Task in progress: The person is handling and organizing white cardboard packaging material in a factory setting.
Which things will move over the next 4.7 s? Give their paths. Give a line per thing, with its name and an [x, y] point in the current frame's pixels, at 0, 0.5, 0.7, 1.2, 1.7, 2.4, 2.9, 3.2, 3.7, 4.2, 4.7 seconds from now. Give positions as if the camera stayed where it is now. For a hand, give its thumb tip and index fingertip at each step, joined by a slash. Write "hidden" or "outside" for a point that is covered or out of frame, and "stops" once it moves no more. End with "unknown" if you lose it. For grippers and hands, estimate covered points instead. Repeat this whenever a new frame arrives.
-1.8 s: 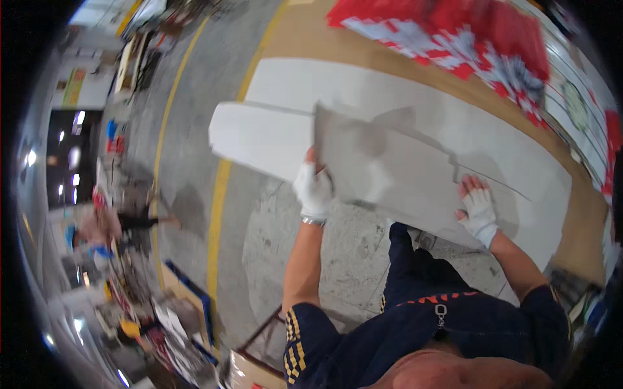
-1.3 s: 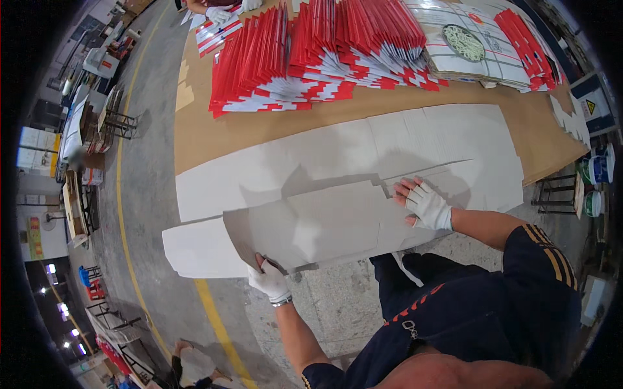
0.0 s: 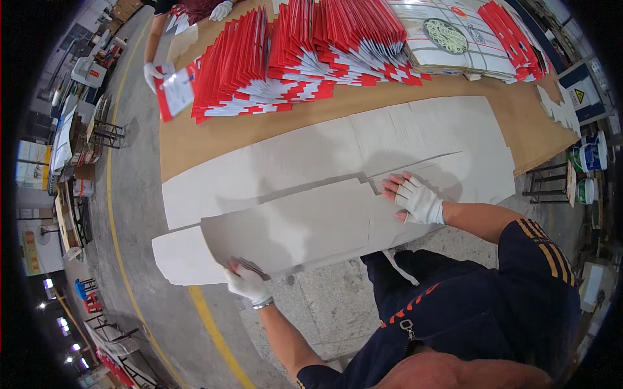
stack of white die-cut cardboard sheets: [307, 224] [309, 224] [306, 227] [304, 228] [301, 228] [288, 229] [264, 240] [259, 246] [262, 241] [264, 240] [258, 241]
left hand: [230, 265]/[229, 259] [238, 266]/[234, 262] [234, 267]/[231, 258] [234, 266]/[230, 256] [236, 264]/[232, 256] [228, 270]/[235, 262] [243, 265]/[244, 261] [241, 270]/[235, 275] [247, 264]/[251, 263] [246, 263]/[251, 262] [245, 260]/[249, 267]
right hand: [400, 217]/[384, 192] [402, 217]/[387, 192] [402, 217]/[387, 192] [402, 217]/[386, 193] [399, 215]/[384, 192] [372, 200]/[356, 173] [246, 209]/[246, 207] [246, 210]/[251, 208] [247, 211]/[254, 207] [248, 210]/[253, 206] [250, 208]/[252, 202]

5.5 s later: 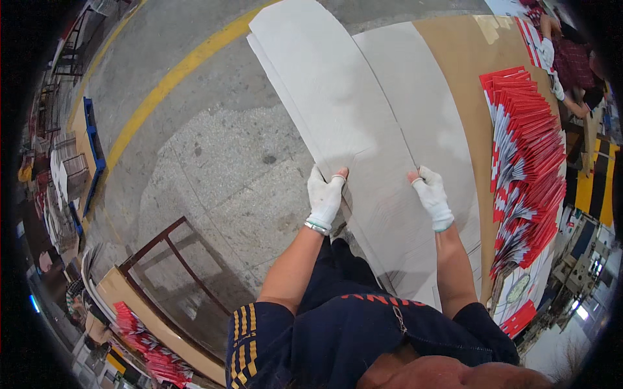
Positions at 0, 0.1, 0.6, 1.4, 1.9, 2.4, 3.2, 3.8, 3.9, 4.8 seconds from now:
stack of white die-cut cardboard sheets: [380, 185] [380, 183] [382, 190] [386, 202] [381, 205] [383, 205] [385, 208] [388, 219] [391, 222] [398, 240]
left hand: [343, 169]/[333, 162] [343, 170]/[332, 162] [346, 172]/[333, 164] [350, 182]/[336, 168] [348, 185]/[338, 173] [349, 183]/[337, 172] [356, 189]/[338, 173] [359, 197]/[311, 170] [354, 197]/[329, 165] [325, 195]/[360, 201]
right hand: [409, 174]/[415, 182] [409, 173]/[413, 180] [414, 181]/[418, 178] [420, 196]/[422, 195] [415, 189]/[415, 188] [416, 190]/[417, 187] [416, 195]/[419, 191] [420, 209]/[424, 203] [422, 209]/[426, 203] [428, 221]/[439, 213]

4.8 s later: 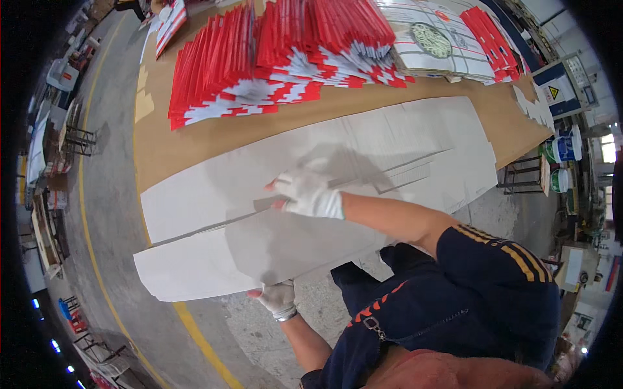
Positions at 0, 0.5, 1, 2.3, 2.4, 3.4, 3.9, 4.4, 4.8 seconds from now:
stack of white die-cut cardboard sheets: [307, 233] [336, 213] [347, 214] [349, 212] [348, 214] [351, 213] [349, 211] [353, 207] [357, 211]
left hand: [247, 293]/[267, 260] [294, 256]/[286, 248] [297, 260]/[291, 251] [303, 260]/[293, 250] [300, 261]/[290, 249] [298, 256]/[288, 249] [303, 254]/[291, 249] [307, 253]/[301, 246] [304, 258]/[299, 251]
right hand: [282, 208]/[279, 192] [418, 188]/[412, 165] [421, 186]/[415, 163] [427, 182]/[422, 160] [427, 183]/[422, 160] [430, 182]/[425, 159] stops

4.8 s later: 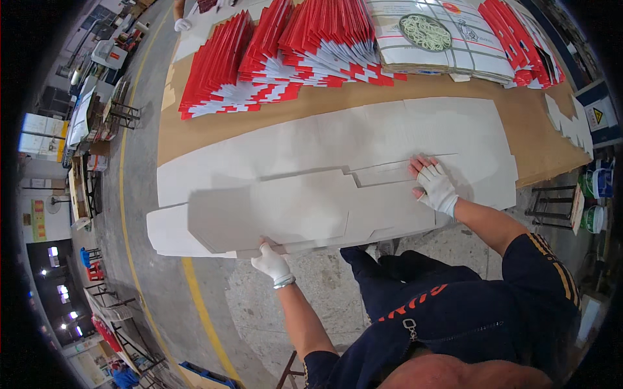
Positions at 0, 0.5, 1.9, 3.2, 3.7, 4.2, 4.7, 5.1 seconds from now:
stack of white die-cut cardboard sheets: [316, 208] [312, 209] [272, 214] [260, 220] [263, 218] [273, 219] [280, 215] [280, 216]
left hand: [262, 240]/[260, 234] [273, 233]/[274, 233] [238, 234]/[237, 229] [236, 240]/[239, 239] [239, 239]/[244, 239] [255, 233]/[254, 235] stops
right hand: [417, 193]/[411, 166] [428, 186]/[420, 160] [336, 172]/[316, 153] [242, 193]/[250, 186] [243, 190]/[252, 183] [259, 186]/[259, 174] [271, 184]/[275, 177] [270, 186]/[278, 178]

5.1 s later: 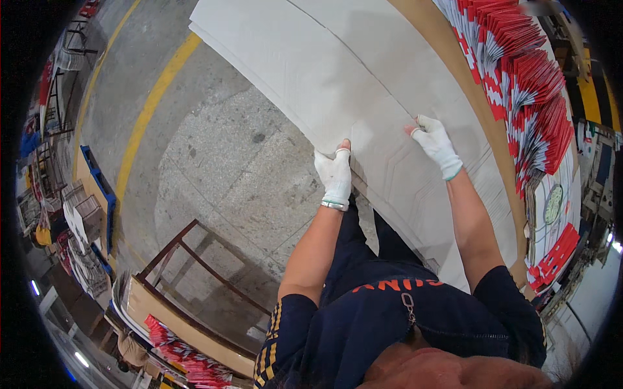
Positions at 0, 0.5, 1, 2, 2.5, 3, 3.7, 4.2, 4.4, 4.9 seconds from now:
stack of white die-cut cardboard sheets: [386, 160] [389, 167] [390, 172] [398, 178] [399, 181] [408, 186] [407, 183] [406, 185] [409, 185] [412, 191]
left hand: [345, 142]/[330, 134] [354, 154]/[339, 147] [355, 154]/[337, 150] [360, 164]/[347, 155] [375, 177]/[359, 168] [377, 179]/[356, 169] [376, 179]/[356, 168] [381, 181]/[358, 168] [386, 184]/[359, 171] [383, 187]/[358, 173]
right hand: [407, 129]/[414, 130] [410, 131]/[417, 125] [406, 141]/[417, 123] [423, 148]/[425, 146] [424, 160]/[430, 145] [441, 168]/[448, 159] [431, 165]/[439, 167] [431, 163]/[441, 167] [431, 165]/[438, 166] [444, 177]/[447, 176]

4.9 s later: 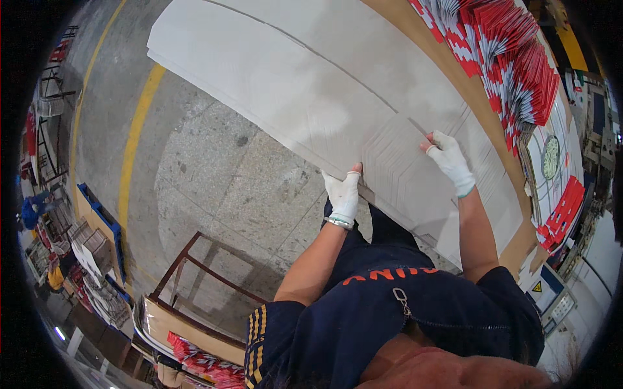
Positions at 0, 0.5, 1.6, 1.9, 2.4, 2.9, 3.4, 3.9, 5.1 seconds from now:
stack of white die-cut cardboard sheets: [391, 165] [393, 168] [399, 172] [430, 194] [432, 205] [417, 190] [429, 196] [439, 186] [435, 205]
left hand: [359, 166]/[332, 157] [360, 166]/[330, 155] [350, 172]/[355, 156] [362, 205]/[382, 180] [400, 193]/[394, 181] [395, 183]/[396, 178] [412, 191]/[405, 179] [412, 197]/[411, 198] [403, 203]/[401, 193]
right hand: [423, 145]/[427, 143] [416, 143]/[421, 143] [423, 132]/[419, 130] [456, 174]/[466, 158] [464, 232]/[482, 220] [469, 229]/[483, 219] unknown

